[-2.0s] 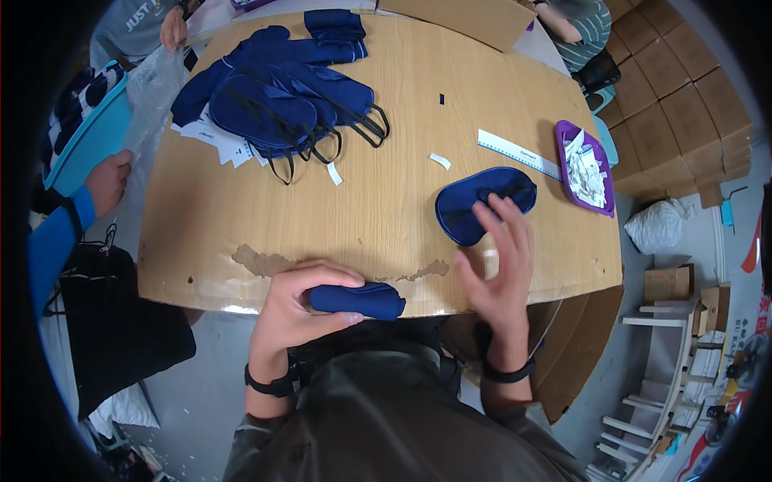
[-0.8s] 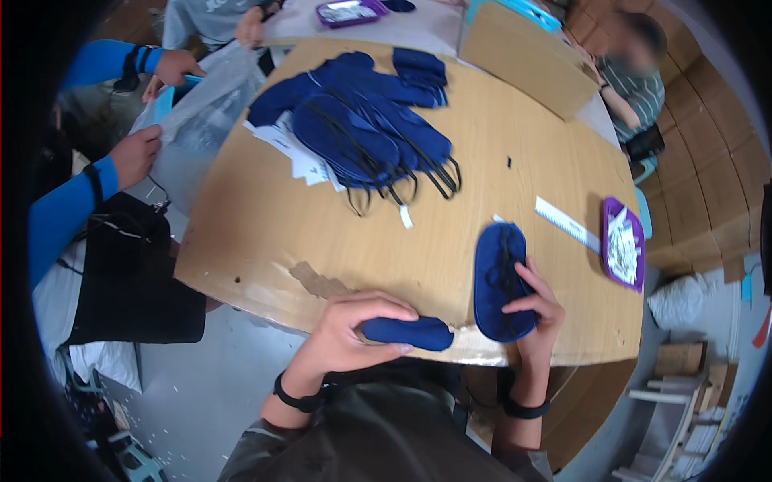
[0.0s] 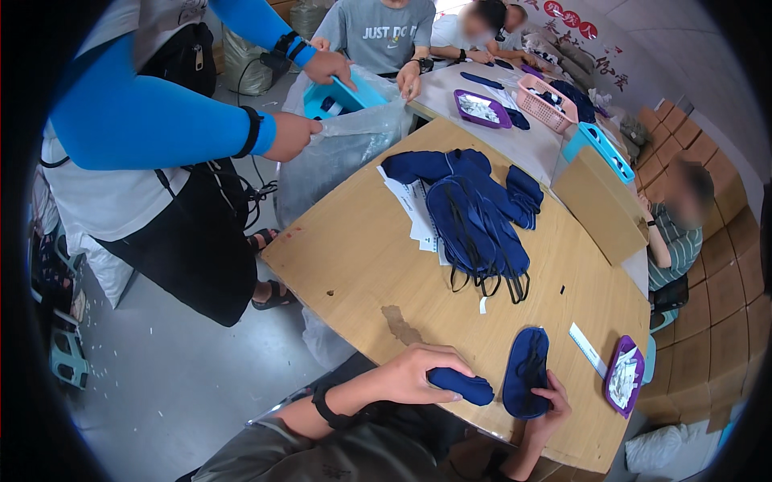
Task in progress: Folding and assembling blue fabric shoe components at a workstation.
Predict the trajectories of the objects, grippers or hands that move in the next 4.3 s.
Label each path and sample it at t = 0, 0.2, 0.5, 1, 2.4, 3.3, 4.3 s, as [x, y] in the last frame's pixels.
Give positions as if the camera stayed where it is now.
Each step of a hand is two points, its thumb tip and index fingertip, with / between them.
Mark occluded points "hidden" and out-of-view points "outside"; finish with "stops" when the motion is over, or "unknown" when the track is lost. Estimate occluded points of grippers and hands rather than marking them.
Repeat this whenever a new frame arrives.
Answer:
rolled navy fabric bundle: [461, 386] [459, 384] [459, 381] [456, 375] [477, 395] [493, 389] [488, 394]
navy eye mask with black straps: [527, 372] [523, 373] [523, 370] [517, 368] [504, 370] [494, 368] [494, 373]
left hand: [456, 397]/[470, 376] [456, 396]/[469, 375] [457, 393]/[468, 371] [453, 390]/[464, 367] [471, 411]/[482, 389] [490, 401]/[496, 380] [484, 403]/[492, 381]
right hand: [532, 389]/[533, 389] [529, 391]/[532, 388] [529, 391]/[533, 386] [518, 393]/[528, 385] [502, 397]/[512, 386] [494, 399]/[505, 385] [493, 407]/[507, 386]

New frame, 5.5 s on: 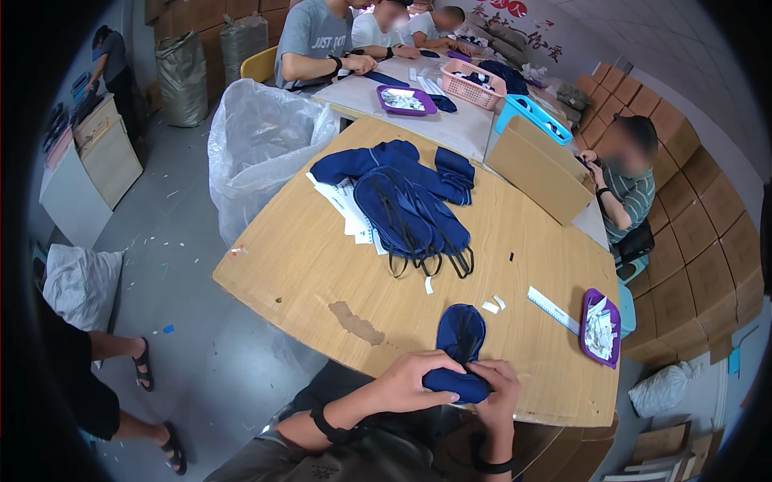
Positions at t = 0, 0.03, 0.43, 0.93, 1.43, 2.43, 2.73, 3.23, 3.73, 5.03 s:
right hand: [466, 384]/[472, 365] [466, 384]/[472, 365] [469, 383]/[473, 359] [460, 406]/[470, 377] [450, 395]/[465, 369] [452, 391]/[465, 367] stops

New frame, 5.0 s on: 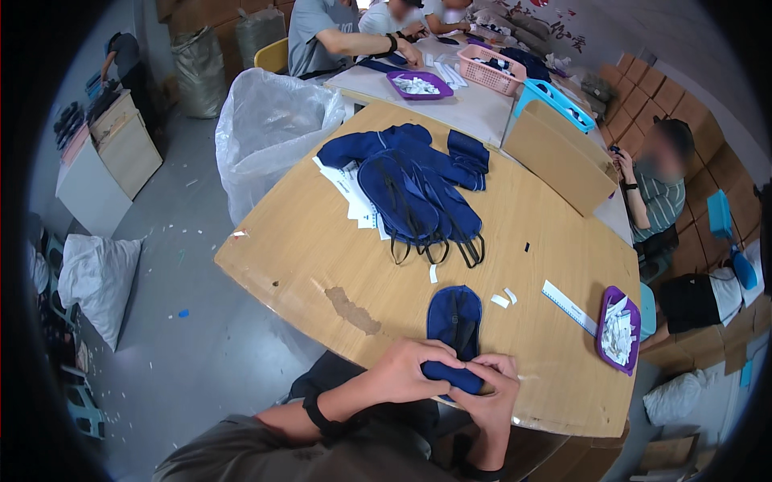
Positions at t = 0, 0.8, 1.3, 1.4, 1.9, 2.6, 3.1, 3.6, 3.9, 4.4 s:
rolled navy fabric bundle: [452, 376] [455, 381] [495, 377] [502, 374] [496, 372] [491, 373] [488, 372] [496, 372] [489, 373] [485, 377]
navy eye mask with black straps: [452, 340] [452, 340] [452, 340] [452, 340] [466, 355] stops
left hand: [443, 385]/[458, 364] [450, 386]/[461, 364] [448, 374]/[448, 370] [449, 376]/[448, 372] [452, 389]/[454, 383] [448, 383]/[449, 377] [429, 406]/[442, 398] stops
right hand: [449, 388]/[466, 363] [450, 397]/[468, 373] [481, 396]/[504, 372] [487, 394]/[510, 371] [484, 391]/[506, 368] [480, 390]/[501, 369] [477, 390]/[498, 370] [483, 389]/[505, 367] [478, 390]/[501, 366] [475, 391]/[498, 369]

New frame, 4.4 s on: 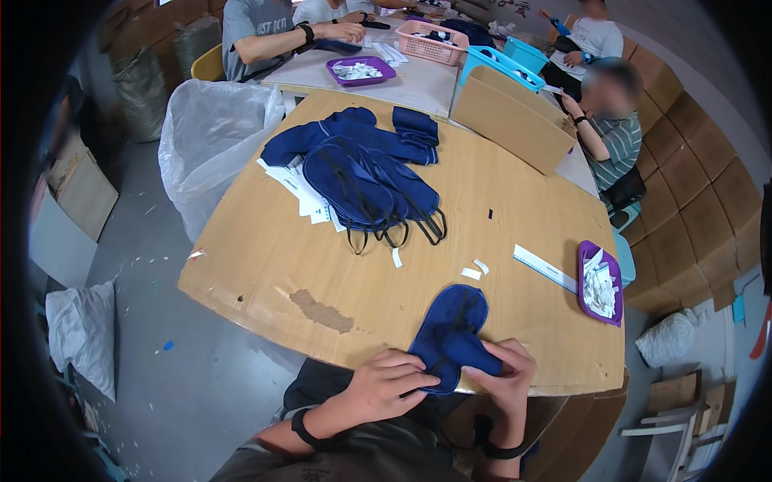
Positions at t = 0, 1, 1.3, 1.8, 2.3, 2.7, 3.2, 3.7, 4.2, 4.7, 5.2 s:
rolled navy fabric bundle: [472, 353] [464, 346] [464, 348] [463, 348] [464, 349] [463, 352] [464, 353] [465, 354] [465, 344] [450, 354] [446, 355]

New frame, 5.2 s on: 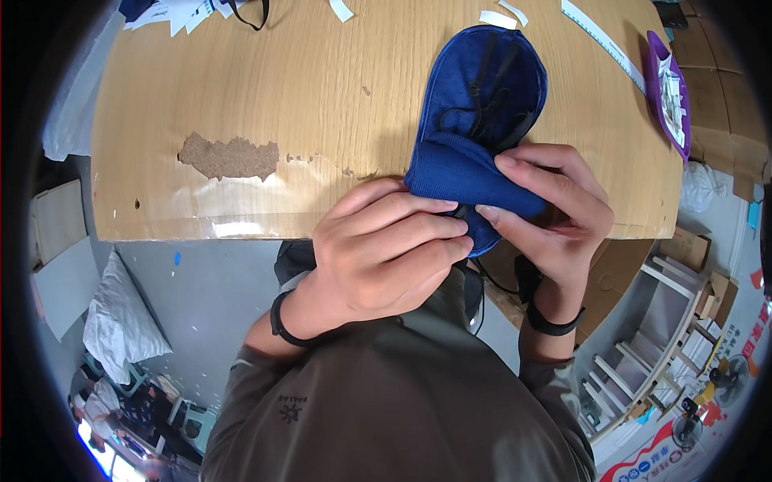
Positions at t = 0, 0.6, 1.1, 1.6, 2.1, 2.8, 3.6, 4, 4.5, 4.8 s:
navy eye mask with black straps: [475, 135] [478, 128] [477, 130] [479, 128] [479, 117] [479, 107] [482, 121] [485, 120] [473, 120] [486, 143]
left hand: [452, 243]/[455, 243] [448, 238]/[453, 243] [448, 236]/[471, 242] [446, 223]/[471, 211] [449, 195]/[467, 179] [470, 131]/[466, 123] [453, 177]/[469, 136] [455, 170]/[490, 132] [460, 179]/[473, 125] [484, 189]/[485, 102]
right hand: [486, 211]/[501, 159] [488, 200]/[503, 148] [495, 210]/[499, 167] [497, 210]/[494, 160] [490, 203]/[495, 151] [501, 145]/[503, 132] [503, 137]/[509, 142] [504, 120]/[510, 133] [514, 185]/[505, 135] [503, 185]/[500, 154]

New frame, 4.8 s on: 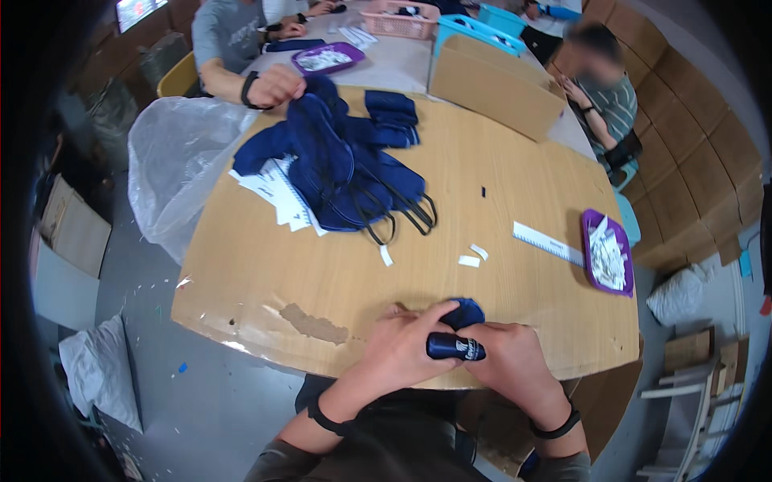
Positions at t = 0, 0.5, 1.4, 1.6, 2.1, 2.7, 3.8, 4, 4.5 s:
navy eye mask with black straps: [457, 331] [461, 317] [442, 319] [433, 302] [227, 272] [106, 301] [431, 202] [428, 210] [423, 191]
left hand: [457, 357]/[456, 309] [441, 346]/[414, 349] [437, 343]/[437, 341] [421, 324]/[427, 317] [227, 313]/[231, 276] [107, 338]/[91, 283] [423, 222]/[421, 199] [419, 218]/[412, 206] [411, 200]/[414, 193]
right hand: [468, 354]/[465, 337] [470, 351]/[478, 318] [458, 359]/[452, 330] [448, 343]/[438, 318] [457, 313]/[449, 292] [585, 265]/[582, 250] [443, 222]/[444, 182] [434, 232]/[436, 199] [443, 200]/[429, 196]

